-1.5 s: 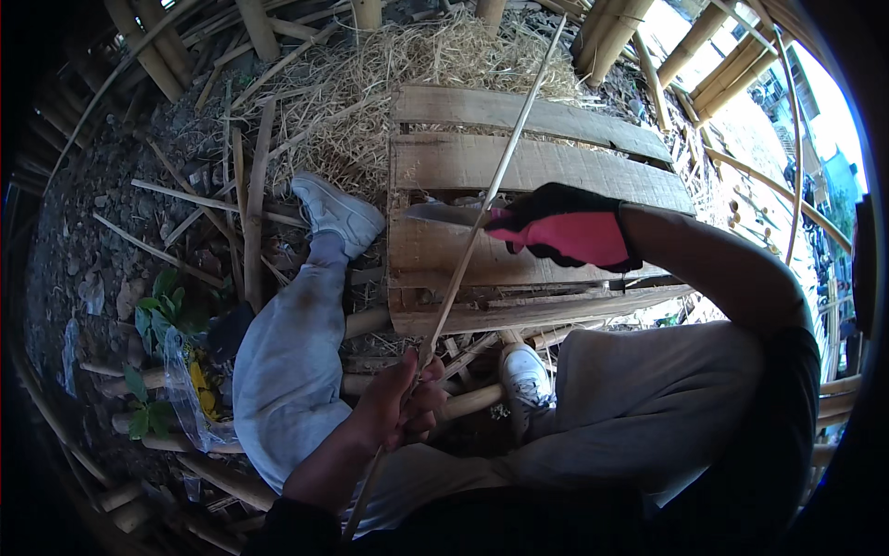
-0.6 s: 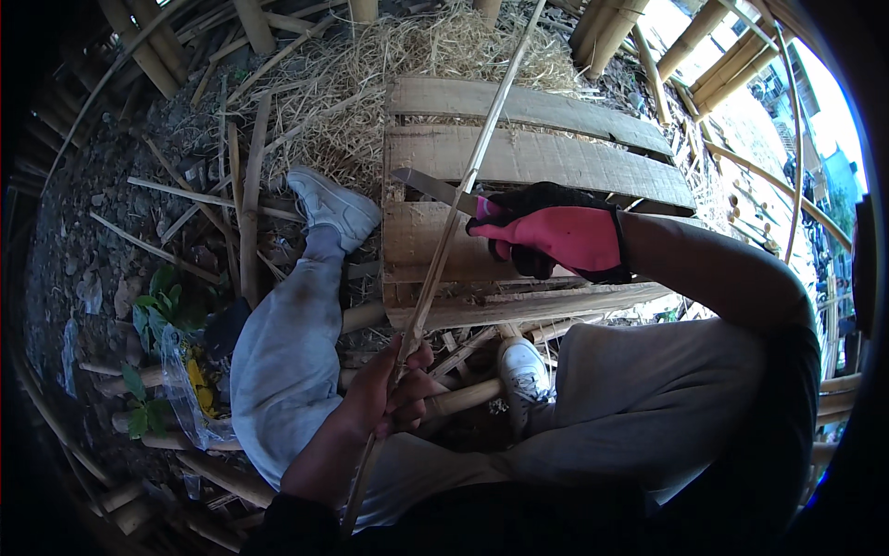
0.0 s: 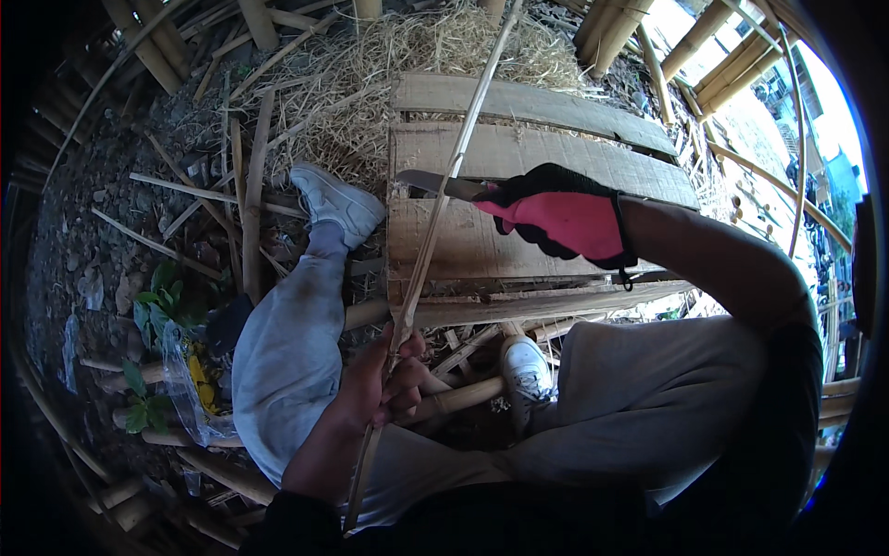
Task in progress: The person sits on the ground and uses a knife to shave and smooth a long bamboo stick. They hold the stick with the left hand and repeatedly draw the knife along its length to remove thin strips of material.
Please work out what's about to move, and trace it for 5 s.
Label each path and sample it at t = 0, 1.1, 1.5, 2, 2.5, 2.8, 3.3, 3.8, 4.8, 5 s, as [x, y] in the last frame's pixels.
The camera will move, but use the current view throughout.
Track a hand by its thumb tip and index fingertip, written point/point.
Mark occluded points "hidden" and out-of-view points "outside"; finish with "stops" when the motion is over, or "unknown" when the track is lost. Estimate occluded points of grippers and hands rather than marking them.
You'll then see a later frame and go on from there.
long bamboo stick: [428, 250] [456, 267] [461, 268] [461, 264] [463, 276] [463, 281] [461, 285] [467, 290] [476, 284] [486, 279]
knife with pink handle: [472, 192] [494, 157] [491, 179] [486, 211] [485, 219] [487, 224] [470, 258] [492, 187] [501, 216] [512, 213]
left hand: [388, 322]/[406, 363] [404, 335]/[424, 380] [410, 336]/[430, 382] [413, 338]/[434, 374] [416, 344]/[434, 381] [412, 343]/[431, 382] [410, 346]/[432, 385] [422, 374]/[445, 406] [418, 371]/[446, 402] [431, 376]/[462, 393]
right hand: [496, 212]/[504, 229] [507, 208]/[518, 233] [520, 233]/[515, 244] [506, 233]/[513, 210] [514, 232]/[521, 227] [503, 237]/[517, 241] [492, 275]/[499, 274] [513, 187]/[517, 189] [514, 244]/[529, 240] [518, 232]/[519, 248]

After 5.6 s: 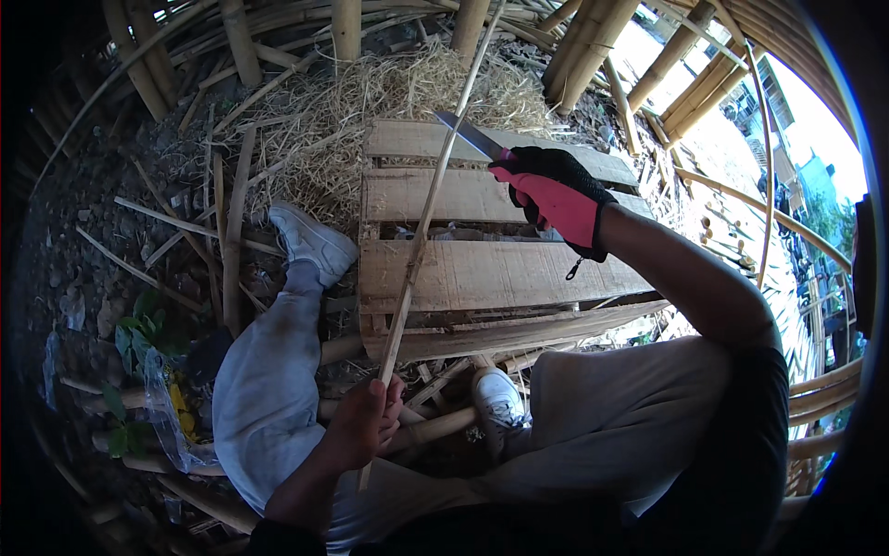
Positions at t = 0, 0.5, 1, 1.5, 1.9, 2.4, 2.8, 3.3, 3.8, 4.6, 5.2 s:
long bamboo stick: [420, 246] [404, 232] [418, 235] [414, 238] [412, 248] [418, 257] [428, 245] [429, 243] [410, 275] [408, 291] [411, 289]
knife with pink handle: [497, 153] [471, 97] [453, 157] [442, 176] [439, 182] [458, 192] [471, 178] [462, 185] [440, 212] [449, 227] [441, 254]
left hand: [378, 378]/[395, 405] [377, 363]/[386, 374] [372, 361]/[378, 368] [374, 364]/[377, 372] [372, 368]/[378, 382] [329, 385]/[362, 405] [331, 397]/[371, 421] [335, 384]/[368, 414] [344, 372]/[359, 408] [346, 377]/[356, 412] [349, 378]/[361, 414]
right hand: [500, 168]/[500, 180] [488, 127]/[482, 131] [469, 178]/[461, 176] [452, 206]/[452, 204] [438, 206]/[448, 217] [458, 208]/[464, 215] [472, 192]/[486, 183] [470, 201]/[476, 191] [455, 223]/[464, 213] [458, 240]/[477, 242] [450, 271]/[468, 276]

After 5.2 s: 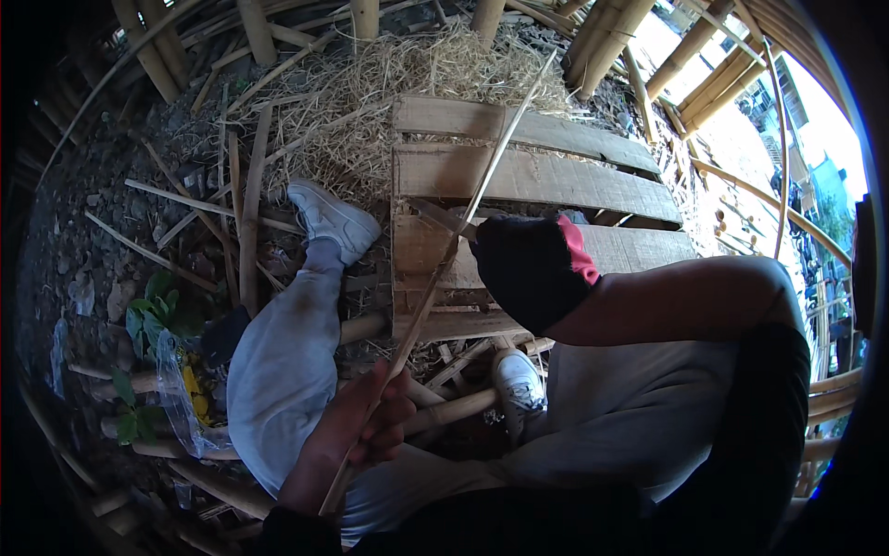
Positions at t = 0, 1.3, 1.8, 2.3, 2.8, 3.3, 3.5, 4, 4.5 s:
knife with pink handle: [472, 232] [469, 229] [461, 236] [466, 230] [463, 236] [464, 226] [472, 188] [462, 228] [466, 241]
left hand: [377, 359]/[389, 396] [373, 362]/[395, 391] [375, 368]/[393, 399] [378, 362]/[396, 393] [370, 361]/[393, 400] [376, 362]/[390, 396] [382, 359]/[397, 391] [390, 355]/[409, 394] [388, 360]/[410, 401]
right hand: [481, 250]/[500, 255] [463, 255]/[480, 274] [469, 256]/[475, 262] [476, 262]/[482, 251] [481, 251]/[499, 246] [464, 242]/[493, 237] [474, 209]/[490, 203] [468, 246]/[475, 262] [481, 266]/[480, 276]

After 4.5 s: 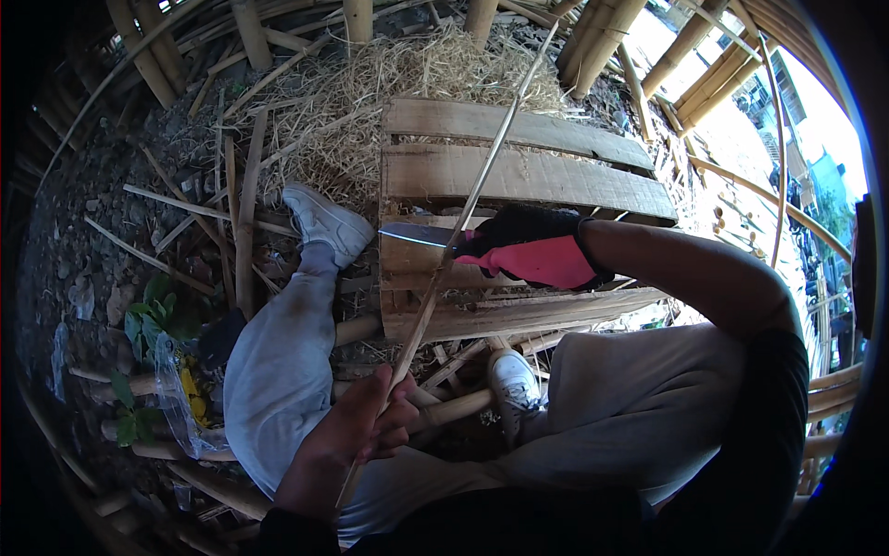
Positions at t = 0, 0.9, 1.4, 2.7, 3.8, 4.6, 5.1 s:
long bamboo stick: [443, 264] [441, 279] [430, 286] [411, 257] [402, 237] stops
knife with pink handle: [458, 239] [456, 249] [451, 236] [527, 173] stops
thin bamboo shaving: hidden hidden hidden [435, 334] hidden [517, 127] [514, 126]
left hand: [379, 358]/[401, 399] [377, 362]/[398, 405] [378, 355]/[396, 394] [387, 356]/[404, 383] [373, 346]/[395, 374] [368, 348]/[398, 362] [366, 350]/[396, 363]
right hand: [473, 264]/[473, 275] [474, 265]/[483, 256] [444, 264]/[458, 249] [408, 273]/[434, 297] [586, 40]/[587, 67] [544, 117]/[538, 93] [533, 115]/[535, 113]

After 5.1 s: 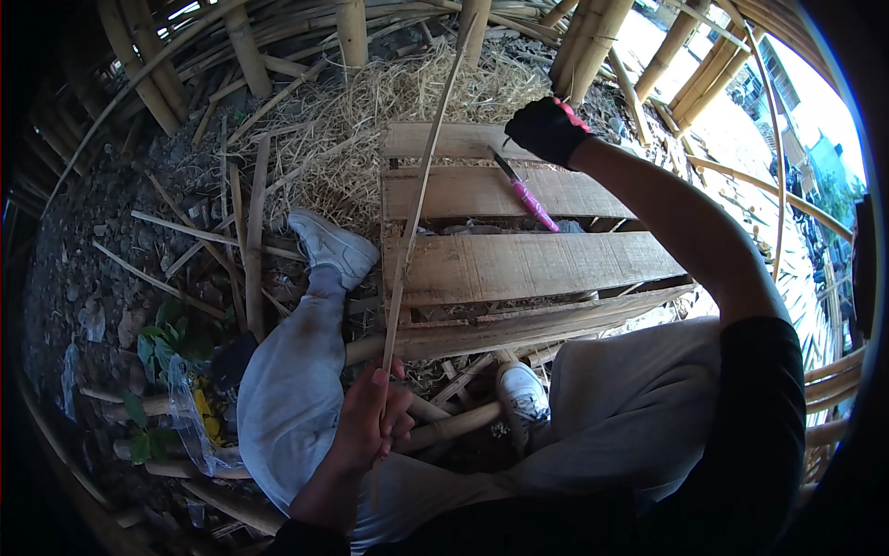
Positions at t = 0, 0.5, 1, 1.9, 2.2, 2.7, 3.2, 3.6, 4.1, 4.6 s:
long bamboo stick: [403, 261] [406, 259] [403, 262] [405, 266] [414, 282] [434, 307] [421, 341] [427, 344] [424, 333] [396, 318]
knife with pink handle: [522, 190] [522, 190] [522, 190] [521, 169] [489, 135] [448, 221] [427, 247] [466, 220] [501, 202] [499, 174]
thin bamboo shaving: [506, 143] [516, 179] hidden hidden hidden hidden hidden hidden hidden hidden
left hand: [373, 366]/[403, 378] [373, 368]/[404, 380] [374, 366]/[404, 376] [372, 370]/[405, 380] [380, 397]/[407, 407] [378, 413]/[415, 441] [383, 369]/[434, 369] [409, 370]/[436, 358] [418, 307]/[435, 338] [428, 250]/[440, 278]
right hand: [524, 132]/[526, 129] [542, 105]/[504, 107] [517, 75]/[527, 85] [513, 180]/[530, 177] [484, 148]/[484, 144] [454, 224]/[447, 211] [439, 252]/[433, 239] [479, 219]/[485, 213] [491, 206]/[509, 207] [485, 195]/[488, 178]

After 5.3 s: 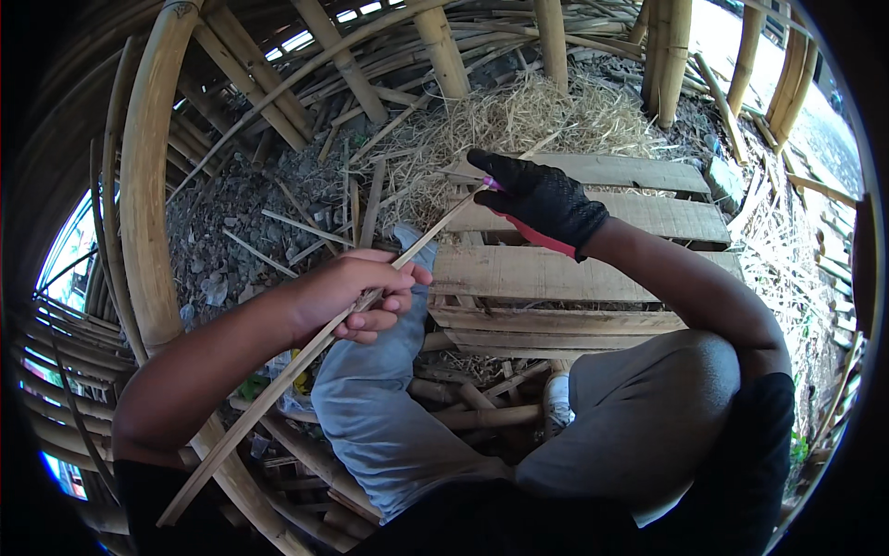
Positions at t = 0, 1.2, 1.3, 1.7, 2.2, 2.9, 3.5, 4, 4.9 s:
long bamboo stick: [372, 295] [418, 313] [410, 316] [390, 315] [422, 307] [420, 303] [418, 309] [423, 315] [387, 368]
knife with pink handle: [489, 182] [465, 279] [437, 294] [424, 283] [472, 279] [481, 249] [507, 198] [472, 269] [442, 294]
left hand: [409, 279]/[422, 284] [359, 417]/[385, 402] [355, 411]/[381, 398] [332, 407]/[369, 400] [330, 421]/[363, 416] [326, 427]/[361, 424] [320, 446]/[355, 436] [327, 445]/[362, 435] [306, 472]/[360, 457]
right hand: [484, 206]/[475, 174] [465, 293]/[480, 279] [456, 302]/[463, 273] [451, 276]/[437, 237] [473, 252]/[471, 213] [483, 250]/[473, 215] [494, 211]/[511, 217] [481, 237]/[499, 241] [444, 319]/[453, 286]

